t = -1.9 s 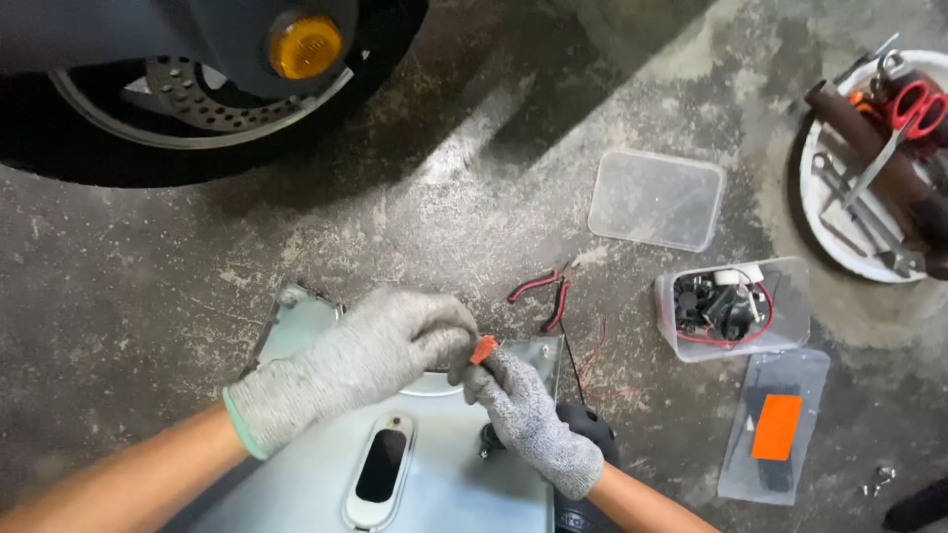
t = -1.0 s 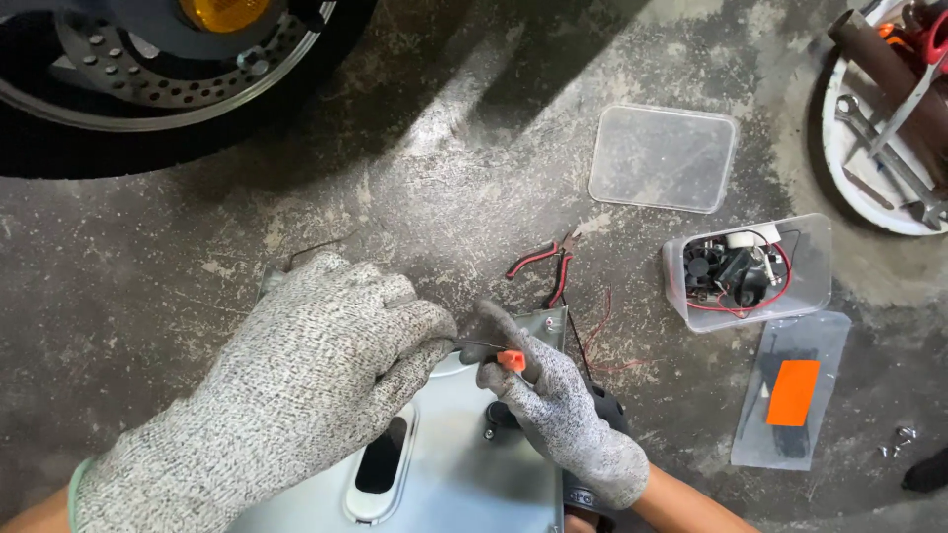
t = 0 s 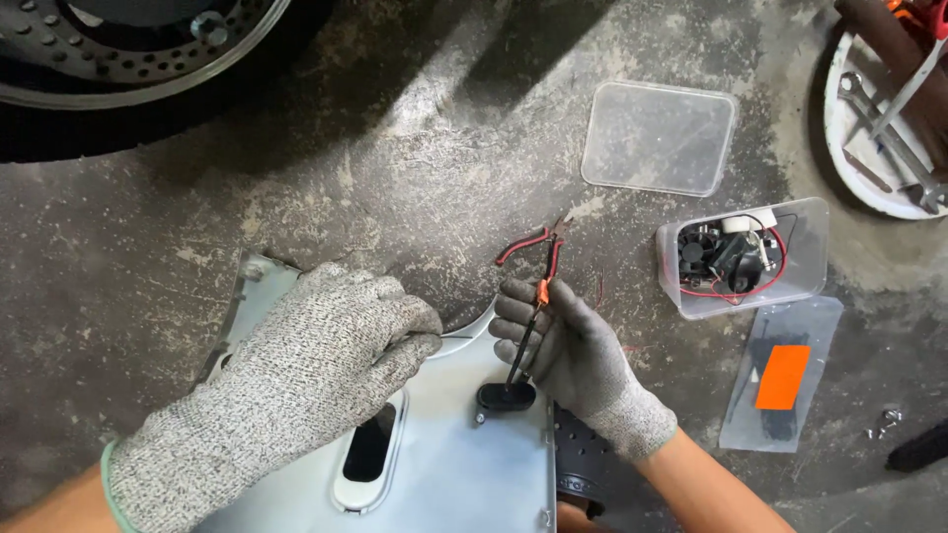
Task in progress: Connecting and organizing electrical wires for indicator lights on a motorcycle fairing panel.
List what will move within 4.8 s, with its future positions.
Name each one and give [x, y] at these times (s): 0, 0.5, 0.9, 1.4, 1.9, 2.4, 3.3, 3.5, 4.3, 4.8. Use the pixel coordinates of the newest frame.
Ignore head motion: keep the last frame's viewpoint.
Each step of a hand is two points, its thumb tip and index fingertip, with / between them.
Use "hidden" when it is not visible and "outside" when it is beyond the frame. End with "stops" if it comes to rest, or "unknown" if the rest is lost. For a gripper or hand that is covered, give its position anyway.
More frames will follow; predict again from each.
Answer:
orange wire connector: [544, 292] [538, 291] [543, 286] [548, 295] [527, 299] [514, 329] [512, 337] stops
thin black wire: [452, 338] [448, 338] [459, 349] [339, 272] [337, 266] stops
left hand: [429, 354]/[423, 336] [429, 358]/[423, 343] [434, 368]/[432, 351] [441, 370]/[430, 358] [440, 362]/[431, 346] [459, 421]/[433, 381] [446, 400]/[465, 360] [449, 403]/[471, 362] stops
right hand: [558, 278]/[512, 288] [556, 281]/[507, 286] [552, 292]/[528, 277] [553, 315]/[546, 279] [532, 314]/[523, 280] [519, 341]/[509, 311] [517, 347]/[510, 318] [520, 350]/[509, 318] [514, 354]/[507, 320] [512, 355]/[507, 320]

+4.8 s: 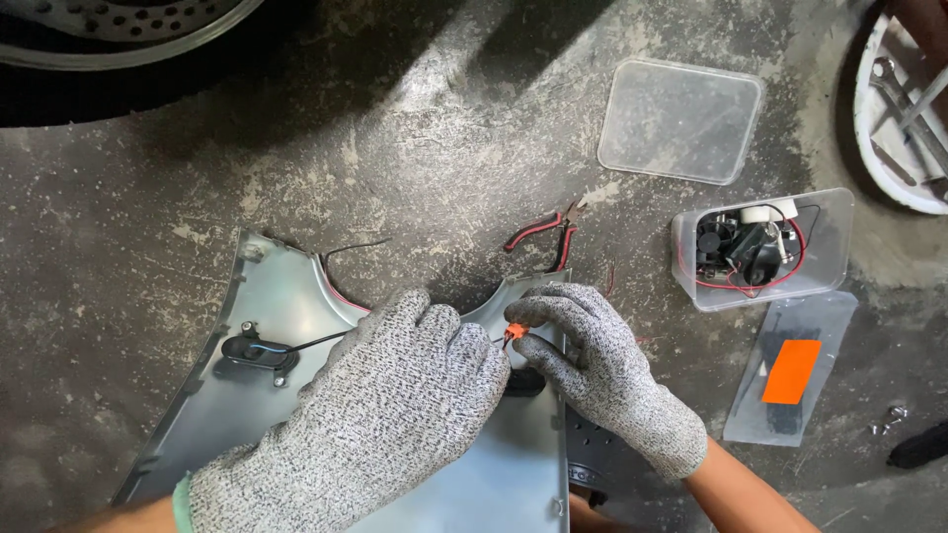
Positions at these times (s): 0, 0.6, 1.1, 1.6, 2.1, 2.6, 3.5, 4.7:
thin black wire: [336, 250] [339, 251] [338, 253] [339, 253] [334, 256] [338, 257] [327, 275] [342, 273]
left hand: [460, 396]/[477, 361] [445, 407]/[483, 359] [452, 405]/[479, 362] [457, 405]/[477, 368] [459, 396]/[476, 362] [453, 404]/[482, 361] [449, 403]/[469, 356] [443, 384]/[466, 349]

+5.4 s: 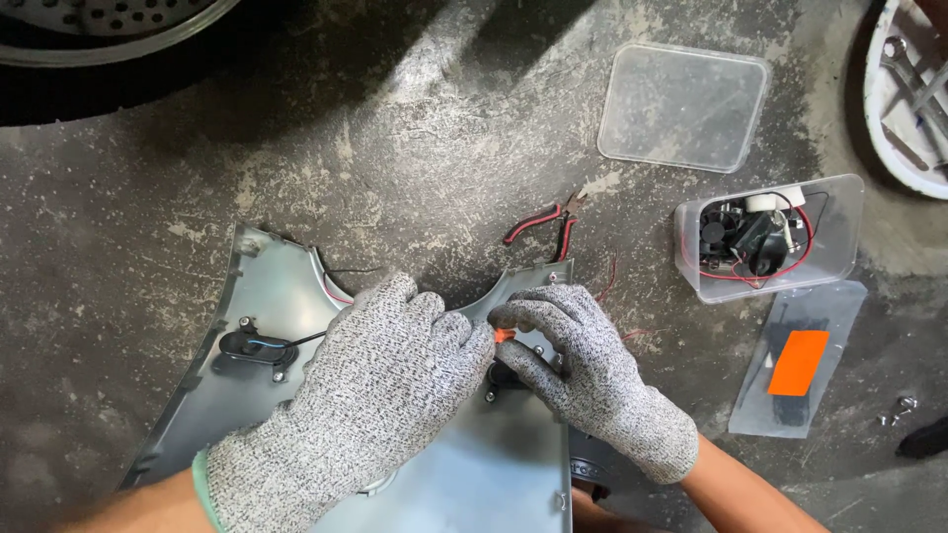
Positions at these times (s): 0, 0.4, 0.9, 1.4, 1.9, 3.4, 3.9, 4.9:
orange wire connector: [504, 335] [505, 337] [504, 337] [499, 338] [493, 340] [484, 341] [480, 344] [481, 355]
left hand: [439, 380]/[475, 333] [454, 384]/[470, 352] [441, 385]/[446, 360] [440, 346]/[473, 296] [463, 363]/[460, 329] [470, 371]/[479, 338] [468, 367]/[474, 334] [461, 380]/[476, 347]
right hand: [503, 353]/[502, 318] [502, 355]/[500, 318] [505, 361]/[496, 318] [505, 364]/[498, 339] [500, 359]/[495, 319] [495, 347]/[485, 325] [485, 365]/[483, 294] [484, 376]/[483, 329]

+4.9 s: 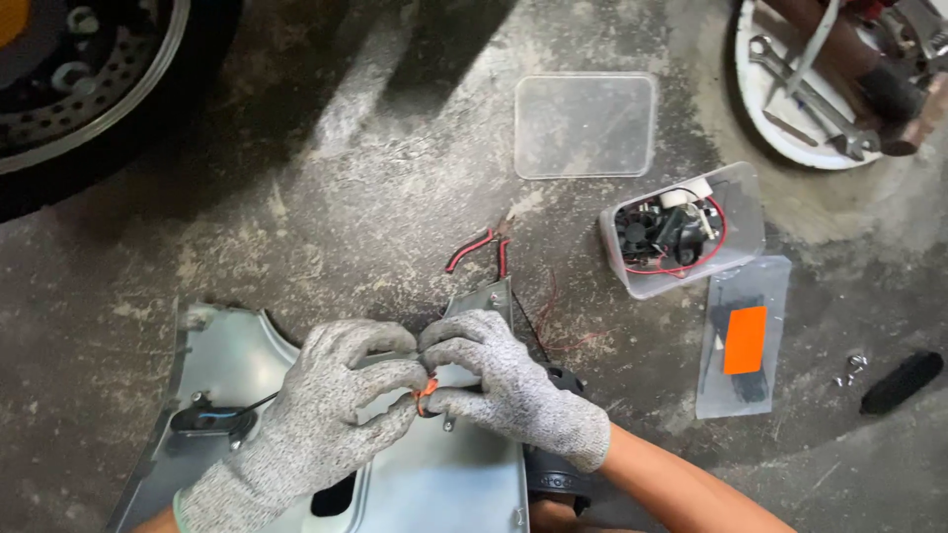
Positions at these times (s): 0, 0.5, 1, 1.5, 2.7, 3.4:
orange wire connector: [427, 389] [427, 384] [429, 370] [436, 369] [431, 357] [414, 329]
thin black wire: hidden hidden [436, 322] [446, 317] [444, 308] [423, 288]
thin red wire: [570, 343] [570, 343] [570, 343] [570, 343] [584, 337] [599, 318]
left hand: [409, 416]/[419, 382] [412, 407]/[418, 374] [415, 392]/[419, 364] [425, 384]/[431, 352] [421, 377]/[434, 336] [396, 349]/[401, 298]
right hand: [433, 409]/[427, 363] [440, 409]/[424, 350] [607, 308]/[590, 290] [674, 324]/[672, 305] [620, 338]/[624, 324] [665, 360]/[667, 329]

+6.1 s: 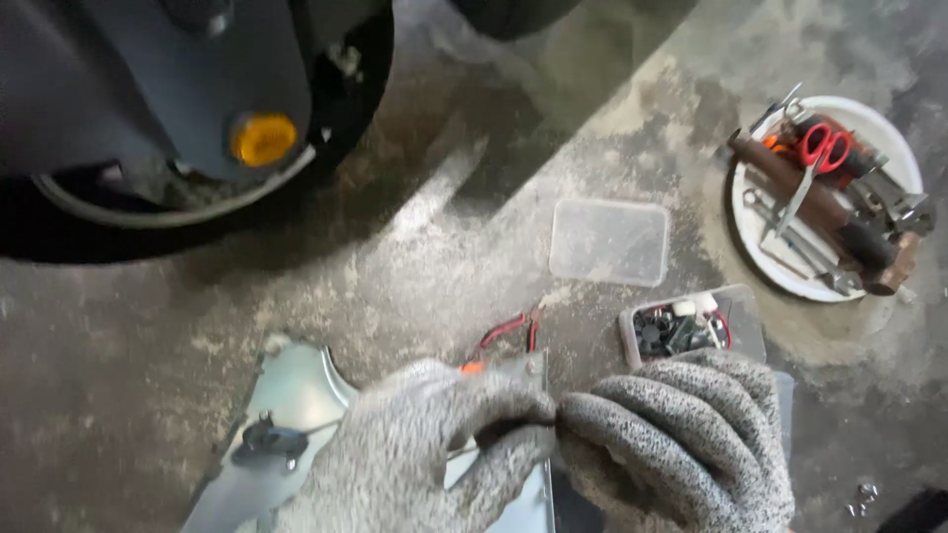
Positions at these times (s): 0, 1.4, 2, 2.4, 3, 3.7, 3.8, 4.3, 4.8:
orange wire connector: [472, 367] [464, 370] [479, 379] [476, 397] stops
thin red wire: hidden [426, 348] [401, 336] [399, 347] [397, 363] [403, 360] stops
left hand: [536, 458]/[538, 411] [409, 350]/[408, 341] [441, 406]/[450, 383] [443, 427]/[450, 402] [431, 446]/[457, 409] [430, 449]/[462, 400] [433, 445]/[461, 400] stops
right hand: [573, 453]/[579, 400] [466, 386]/[459, 340] [481, 391]/[470, 361] [479, 408]/[469, 377] stops

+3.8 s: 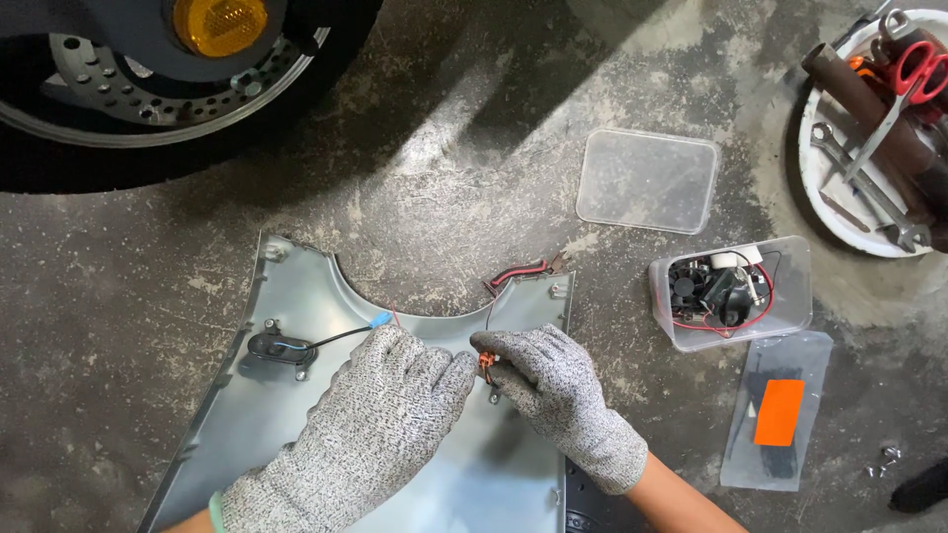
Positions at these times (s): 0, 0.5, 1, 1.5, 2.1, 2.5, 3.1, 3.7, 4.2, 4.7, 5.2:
orange wire connector: [487, 360] [488, 359] [487, 361] [484, 364] [483, 366] [483, 367] [481, 373] [486, 374] [486, 372] [484, 367] [472, 320]
thin black wire: [489, 315] [491, 314] [488, 314] [488, 315] [489, 316] [489, 316] [485, 317] [484, 317] [479, 317] [481, 317] [490, 278]
thin red wire: [397, 320] [402, 318] [404, 318] [400, 319] [396, 317] [409, 313] [419, 299] [423, 297] [429, 300] [430, 305] hidden
left hand: [431, 411]/[462, 364] [432, 410]/[458, 368] [435, 407]/[459, 369] [429, 411]/[449, 374] [430, 404]/[445, 376] [428, 403]/[446, 378] [436, 395]/[455, 370] [439, 395]/[469, 356] [442, 392]/[469, 356] [443, 397]/[448, 372] [503, 401]/[494, 404]
right hand: [484, 372]/[480, 336] [484, 375]/[478, 337] [486, 377]/[477, 339] [483, 379]/[476, 341] [483, 382]/[478, 345] [486, 383]/[478, 342] [487, 387]/[483, 344] [488, 389]/[483, 344] [490, 386]/[482, 339] [489, 385]/[477, 338] [529, 388]/[523, 318]

